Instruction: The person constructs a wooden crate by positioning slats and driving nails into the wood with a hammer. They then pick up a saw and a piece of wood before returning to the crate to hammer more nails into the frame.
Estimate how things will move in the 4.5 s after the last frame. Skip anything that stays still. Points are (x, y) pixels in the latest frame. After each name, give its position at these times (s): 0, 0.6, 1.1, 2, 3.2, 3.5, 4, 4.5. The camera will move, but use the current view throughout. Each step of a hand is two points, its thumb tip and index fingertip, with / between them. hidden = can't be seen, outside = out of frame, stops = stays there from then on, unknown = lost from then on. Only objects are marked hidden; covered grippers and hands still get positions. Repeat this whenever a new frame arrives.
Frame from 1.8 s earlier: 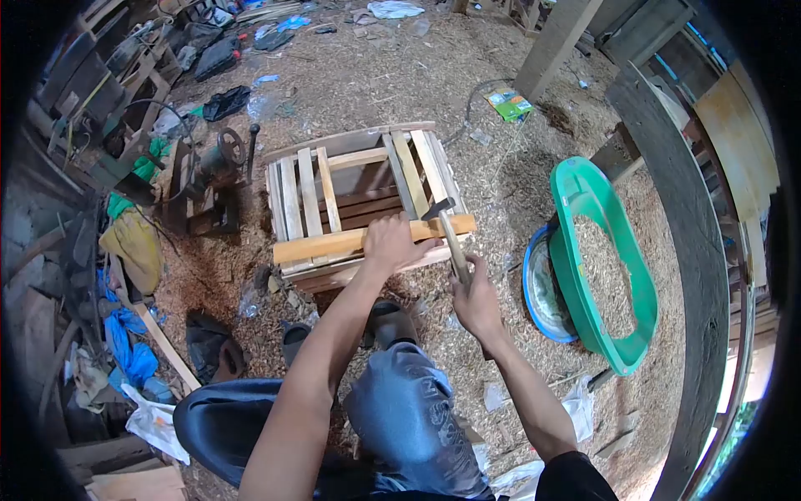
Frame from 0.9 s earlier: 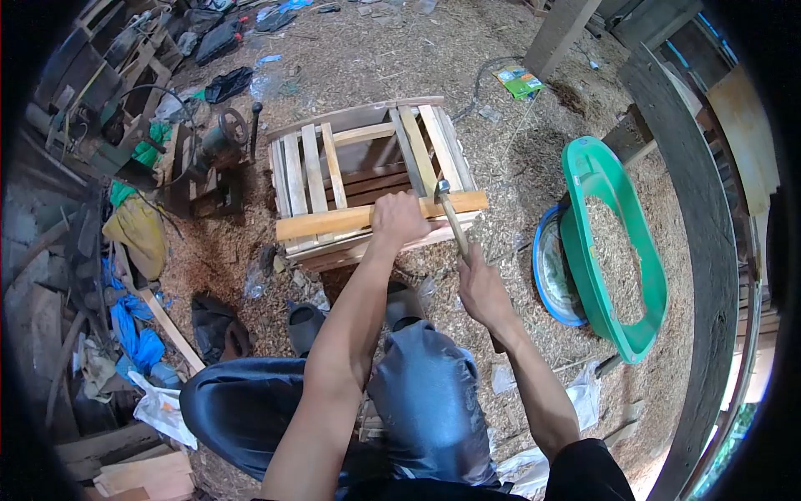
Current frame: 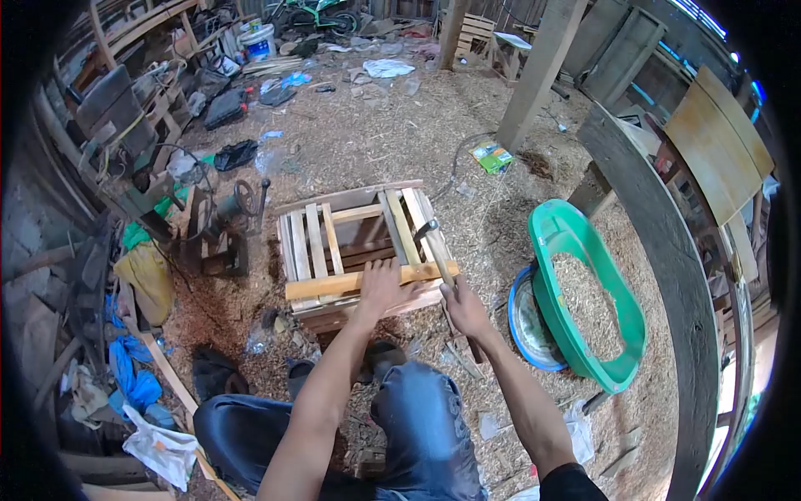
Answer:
wooden-handled hammer: (449, 283) (454, 321) (423, 314) (410, 324) (448, 296) (444, 302) stops
left hand: (421, 287)/(392, 264) (421, 295)/(391, 271) (413, 289)/(394, 268) (393, 299)/(367, 282) (430, 289)/(396, 279) stops
right hand: (445, 285)/(452, 287) (451, 323)/(453, 322) (428, 331)/(433, 308) (417, 341)/(423, 315) (448, 312)/(453, 305) (446, 316)/(450, 310) stops

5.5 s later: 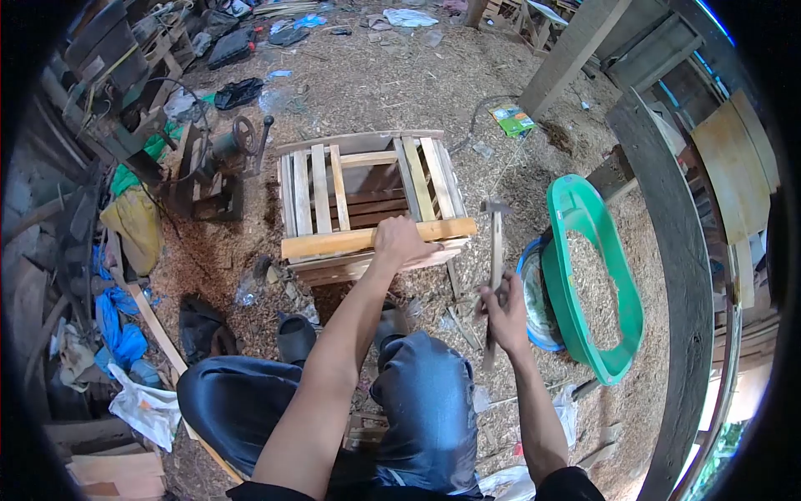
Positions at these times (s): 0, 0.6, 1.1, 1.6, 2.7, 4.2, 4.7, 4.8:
wooden-handled hammer: (496, 276) (467, 257) (459, 263) (465, 251) (465, 252) (467, 276) stops
left hand: (442, 251)/(404, 236) (443, 252)/(406, 236) (443, 253)/(406, 236) (441, 250)/(407, 235) (440, 247)/(406, 238) (424, 250)/(409, 225) stops
right hand: (483, 289)/(486, 279) (465, 272)/(474, 275) (460, 275)/(470, 275) (461, 268)/(471, 269) (466, 269)/(474, 270) (462, 273)/(467, 277) (463, 274)/(471, 268) (464, 274)/(471, 268)

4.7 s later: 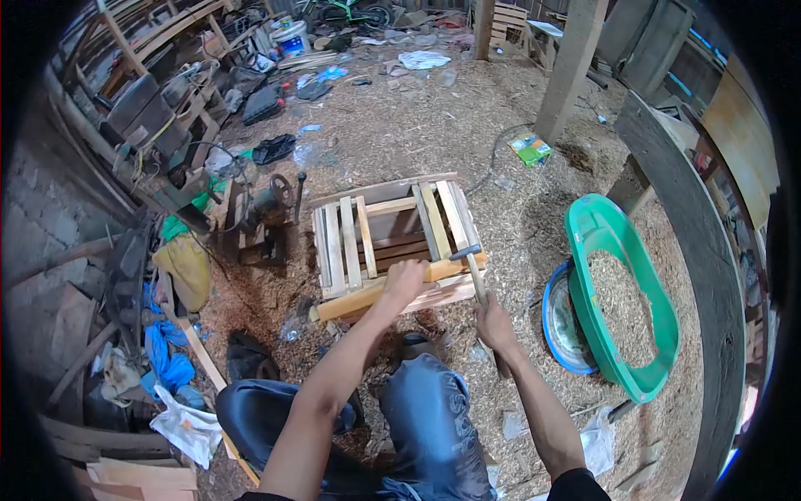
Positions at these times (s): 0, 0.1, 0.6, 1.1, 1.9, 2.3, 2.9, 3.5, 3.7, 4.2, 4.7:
wooden-handled hammer: (483, 303) (485, 302) (475, 296) (468, 293) (472, 300) (496, 290) (482, 303) (474, 294) (474, 294) (471, 274) (475, 284)
left hand: (438, 288)/(420, 272) (437, 287)/(421, 270) (461, 285)/(429, 265) (458, 283)/(427, 273) (459, 285)/(429, 277) (452, 287)/(424, 277) stops
right hand: (478, 304)/(486, 298) (479, 305)/(487, 299) (475, 306)/(480, 299) (476, 310)/(477, 301) (475, 322)/(480, 310) (490, 300)/(493, 298) (479, 303)/(487, 301) (470, 302)/(477, 299) (471, 299)/(480, 298) (467, 282)/(480, 281) (471, 289)/(483, 286)

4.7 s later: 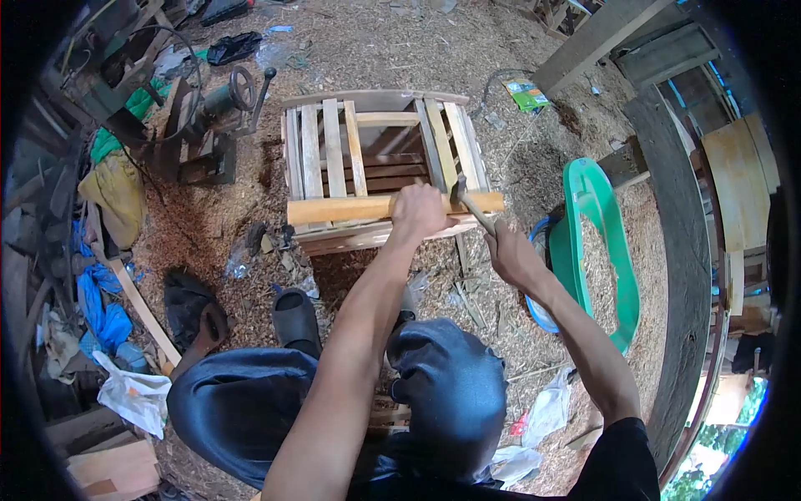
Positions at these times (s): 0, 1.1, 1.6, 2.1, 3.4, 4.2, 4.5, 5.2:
wooden-handled hammer: (491, 229) (483, 245) (501, 249) (494, 240) (497, 218) (506, 183) (506, 188) (507, 209)
left hand: (455, 226)/(424, 209) (450, 225)/(422, 210) (458, 224)/(423, 207) (455, 226)/(425, 209) (457, 225)/(425, 207) (460, 225)/(426, 212) (461, 226)/(422, 212) (378, 202)/(364, 189)
right hand: (487, 234)/(498, 233) (479, 250)/(488, 252) (494, 251)/(500, 255) (485, 246)/(495, 249) (496, 225)/(507, 225) (506, 199)/(516, 199) (503, 206)/(511, 206) (484, 199)/(494, 205)

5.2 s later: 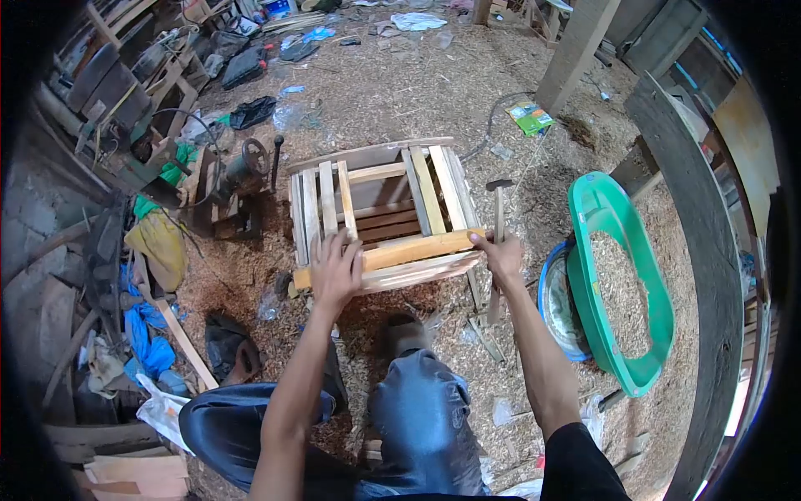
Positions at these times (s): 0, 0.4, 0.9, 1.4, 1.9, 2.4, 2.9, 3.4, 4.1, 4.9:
wooden-handled hammer: (498, 243) (499, 244) (489, 257) (472, 277) (466, 276) (464, 275) (469, 281) (473, 289) (478, 264) (475, 267)
left hand: (363, 253)/(352, 242) (315, 252)/(298, 251) (345, 252)/(330, 238) (443, 272)/(412, 234) (448, 265)/(413, 248) (450, 266)/(414, 252) (447, 265)/(414, 257) stops
right hand: (473, 236)/(487, 241) (473, 240)/(488, 244) (482, 256)/(489, 249) (465, 273)/(475, 263) (462, 277)/(467, 271) (461, 284)/(469, 275) (467, 293)/(472, 283) (467, 287)/(468, 282) (475, 267)/(486, 267) (471, 268)/(482, 265)

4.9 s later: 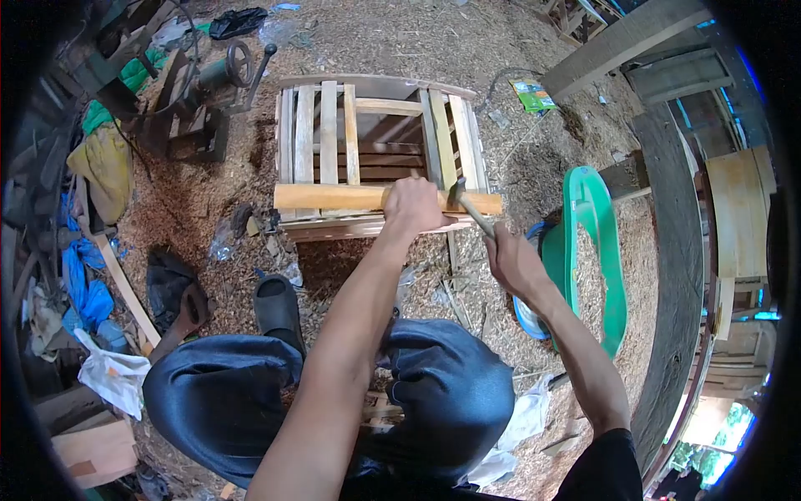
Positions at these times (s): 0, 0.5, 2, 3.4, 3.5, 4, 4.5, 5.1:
wooden-handled hammer: (492, 233) (502, 209) (475, 245) (488, 232) (487, 235) (486, 238) (490, 234) (516, 206)
right hand: (489, 234)/(498, 232) (500, 221)/(507, 221) (475, 270)/(482, 265) (488, 239)/(494, 246) (484, 243)/(492, 250) (485, 244)/(490, 250) (489, 240)/(495, 243) (512, 217)/(514, 221)

